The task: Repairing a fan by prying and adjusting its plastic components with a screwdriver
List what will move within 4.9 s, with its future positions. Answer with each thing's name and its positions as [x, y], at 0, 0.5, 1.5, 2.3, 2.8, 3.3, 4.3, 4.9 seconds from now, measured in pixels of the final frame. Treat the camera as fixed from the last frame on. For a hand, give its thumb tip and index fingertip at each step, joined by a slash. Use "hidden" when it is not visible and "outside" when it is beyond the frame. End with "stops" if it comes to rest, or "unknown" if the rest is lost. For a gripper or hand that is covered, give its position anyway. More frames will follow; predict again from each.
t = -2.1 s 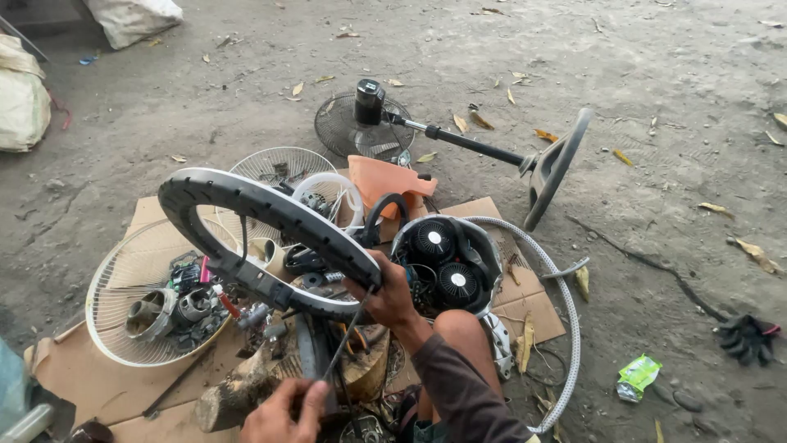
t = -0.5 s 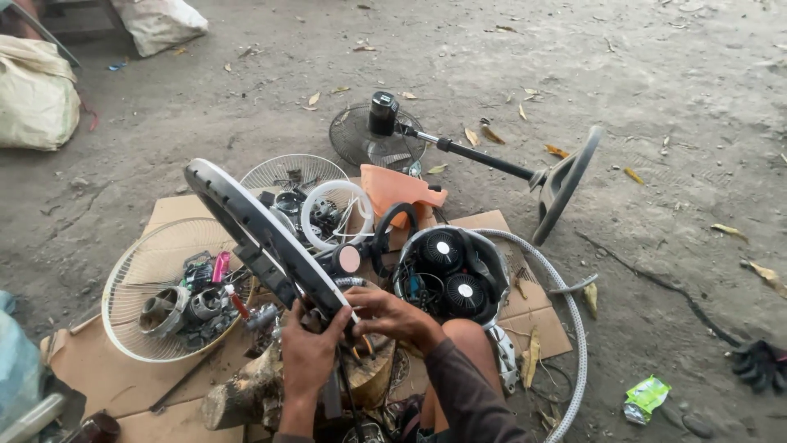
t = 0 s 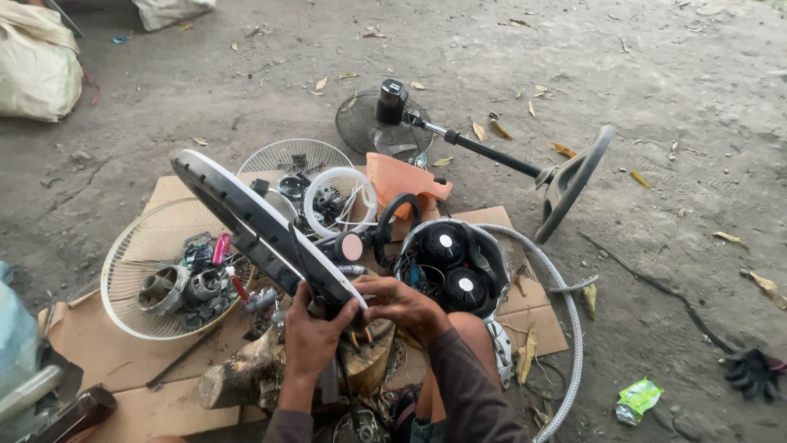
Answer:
black and white plastic ring frame: [266, 234] [273, 237] [295, 206] [346, 192] [359, 177] [343, 179] [331, 190] [313, 199]
black-handled screwdriver: [309, 285] [312, 287] [343, 321] [300, 355] [329, 367] [350, 362] stops
left hand: [356, 308]/[333, 286] [360, 312]/[337, 290] [363, 330]/[347, 311] [317, 389]/[299, 357] [334, 396]/[325, 357] [347, 396]/[344, 357] [342, 405]/[336, 365] [341, 404]/[337, 364]
right hand: [363, 320]/[343, 295] [386, 283]/[347, 269] [376, 243]/[351, 257] [426, 251]/[388, 266] [437, 250]/[399, 256] [424, 257]/[389, 265] [416, 257]/[381, 267] [408, 261]/[375, 275]

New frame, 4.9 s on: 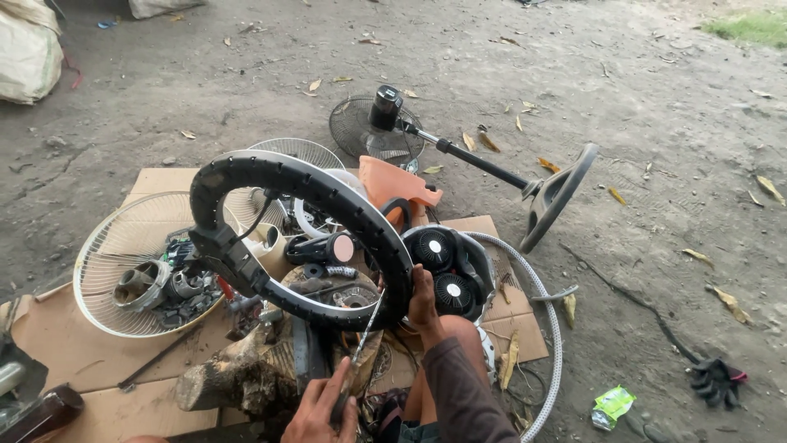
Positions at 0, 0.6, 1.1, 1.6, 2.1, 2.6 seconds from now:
black and white plastic ring frame: [330, 197] [332, 198] [317, 206] [315, 209] [313, 214] [302, 211]
black-handled screwdriver: [355, 362] [349, 358] [341, 357] [339, 357] [339, 365] [335, 365]
left hand: [349, 403]/[345, 362] [331, 399]/[344, 368] [330, 398]/[319, 368] [326, 394]/[329, 372] [330, 402]/[319, 380] [329, 402]/[323, 389]
right hand: [421, 263]/[385, 275] [412, 266]/[382, 278] [402, 271]/[380, 278] [399, 273]/[374, 284] stops

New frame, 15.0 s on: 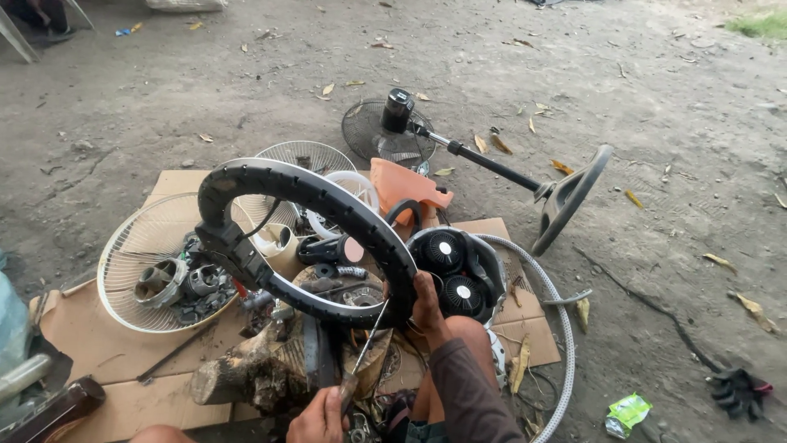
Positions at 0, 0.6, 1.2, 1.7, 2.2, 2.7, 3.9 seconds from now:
black-handled screwdriver: [355, 369] [356, 370] [359, 371] [358, 373] [358, 373] [360, 371] [371, 337]
left hand: [331, 394]/[342, 395] [336, 397]/[343, 395] [343, 396]/[345, 386] [360, 391]/[338, 380] [366, 389]/[340, 385] [356, 379]/[355, 391] [371, 347]/[360, 350]

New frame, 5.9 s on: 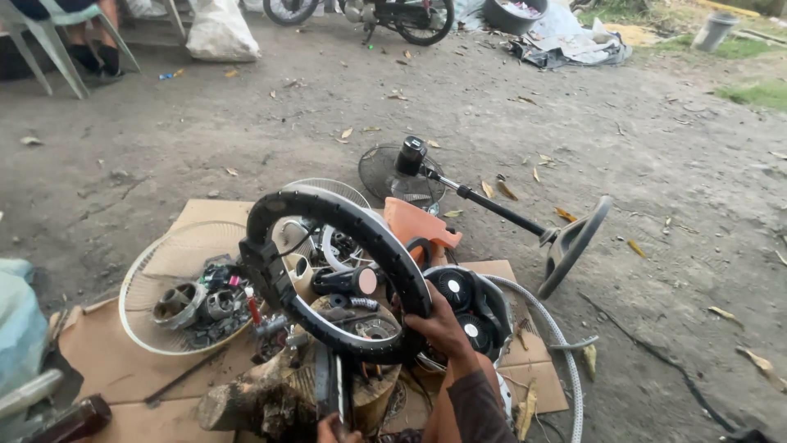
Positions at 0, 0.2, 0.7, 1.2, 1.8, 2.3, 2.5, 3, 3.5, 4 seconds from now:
black and white plastic ring frame: [366, 230] [372, 222] [370, 217] [380, 215] [379, 219] [370, 223] [362, 226] [360, 227] [359, 229] [355, 232]
black-handled screwdriver: [341, 411] [321, 399] [337, 387] [346, 379] [369, 374] [368, 374] [368, 375] [367, 374] [363, 376] [353, 377]
left hand: [355, 428]/[330, 405] [335, 420]/[319, 400] [344, 420]/[332, 396] [346, 425]/[333, 397] [361, 417]/[353, 387] [357, 419]/[354, 388] [356, 418]/[356, 383] [356, 418]/[365, 380] [353, 414]/[342, 400] [344, 416]/[327, 398]
right hand: [407, 322]/[403, 286] [397, 304]/[401, 278] [397, 306]/[405, 283] [405, 307]/[411, 295] [407, 314]/[418, 294] [402, 317]/[411, 294] [401, 317]/[410, 292] [401, 319]/[408, 296] stops

